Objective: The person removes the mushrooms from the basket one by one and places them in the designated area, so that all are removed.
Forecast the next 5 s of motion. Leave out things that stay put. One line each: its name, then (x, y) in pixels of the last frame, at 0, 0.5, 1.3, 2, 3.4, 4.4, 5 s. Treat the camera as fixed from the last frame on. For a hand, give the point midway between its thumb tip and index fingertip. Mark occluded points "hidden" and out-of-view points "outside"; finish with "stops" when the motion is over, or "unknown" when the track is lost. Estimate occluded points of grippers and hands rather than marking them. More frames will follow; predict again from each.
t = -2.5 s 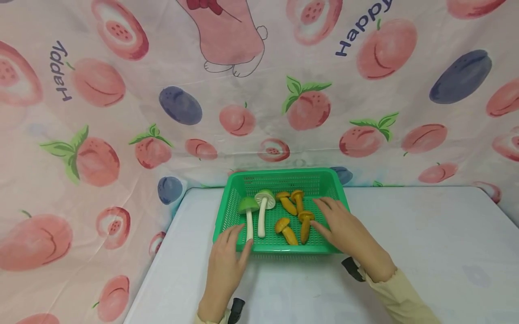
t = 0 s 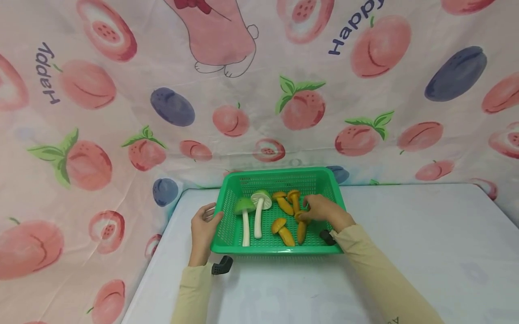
yellow-brown toy mushroom: (302, 226) (302, 226) (300, 226) (305, 217) (332, 206) (349, 197) (356, 197)
right hand: (302, 212) (303, 216) (299, 214) (302, 207) (332, 197) (350, 188) (357, 188)

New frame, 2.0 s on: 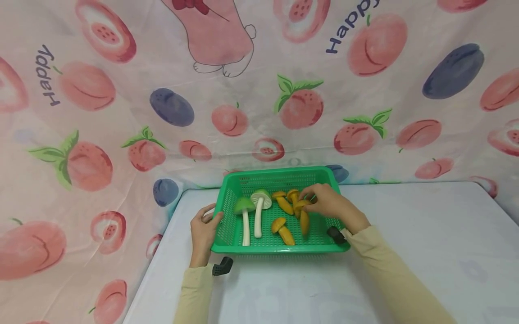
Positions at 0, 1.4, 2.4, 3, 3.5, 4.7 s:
yellow-brown toy mushroom: (304, 216) (331, 205) (347, 195) (353, 195) (356, 199) (354, 202)
right hand: (302, 205) (331, 196) (349, 186) (356, 186) (356, 191) (356, 194)

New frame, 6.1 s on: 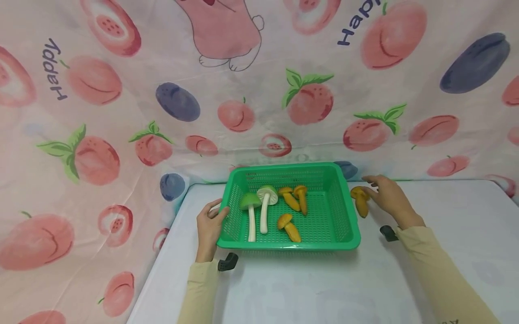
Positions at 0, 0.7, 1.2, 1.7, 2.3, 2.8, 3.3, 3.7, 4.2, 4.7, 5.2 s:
yellow-brown toy mushroom: (301, 197) (301, 197) (301, 197) (301, 197) (301, 197) (301, 197) (301, 197) (301, 198) (301, 198) (304, 195) (308, 190)
right hand: (362, 184) (352, 177) (341, 173) (330, 171) (312, 176) (306, 180) (301, 186) (300, 190) (300, 191) (302, 189) (306, 185)

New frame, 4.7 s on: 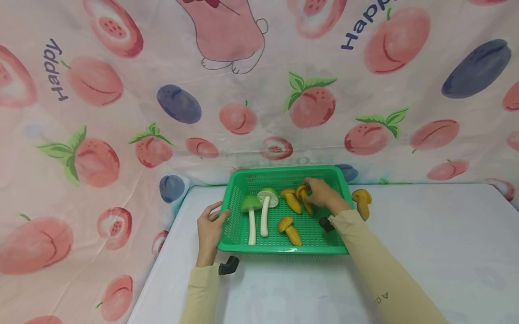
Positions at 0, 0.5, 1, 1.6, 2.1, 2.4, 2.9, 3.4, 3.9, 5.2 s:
yellow-brown toy mushroom: (305, 198) (310, 193) (319, 190) (332, 190) (337, 190) (343, 189) (355, 190) (369, 195) (377, 199) (380, 200)
right hand: (303, 191) (307, 187) (317, 184) (330, 184) (337, 183) (343, 182) (355, 184) (367, 189) (377, 193) (381, 194)

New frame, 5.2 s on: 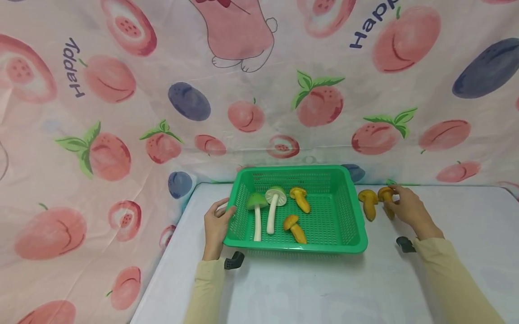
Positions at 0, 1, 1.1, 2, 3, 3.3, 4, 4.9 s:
right hand: (388, 194) (389, 189) (388, 189) (353, 178) (325, 182) (320, 184) (312, 186) (302, 190)

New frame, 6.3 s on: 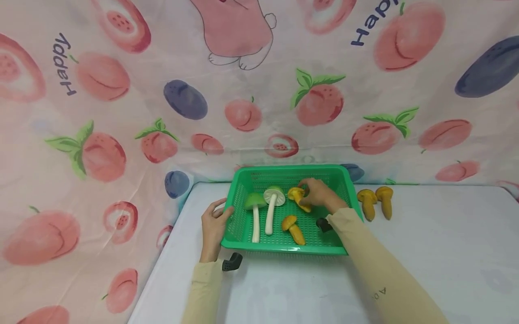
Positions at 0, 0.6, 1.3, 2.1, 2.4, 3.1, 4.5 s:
yellow-brown toy mushroom: (298, 198) (299, 193) (304, 187) (327, 188) (336, 188) (360, 191) (401, 203)
right hand: (299, 195) (299, 189) (305, 183) (327, 186) (338, 186) (362, 190) (401, 201)

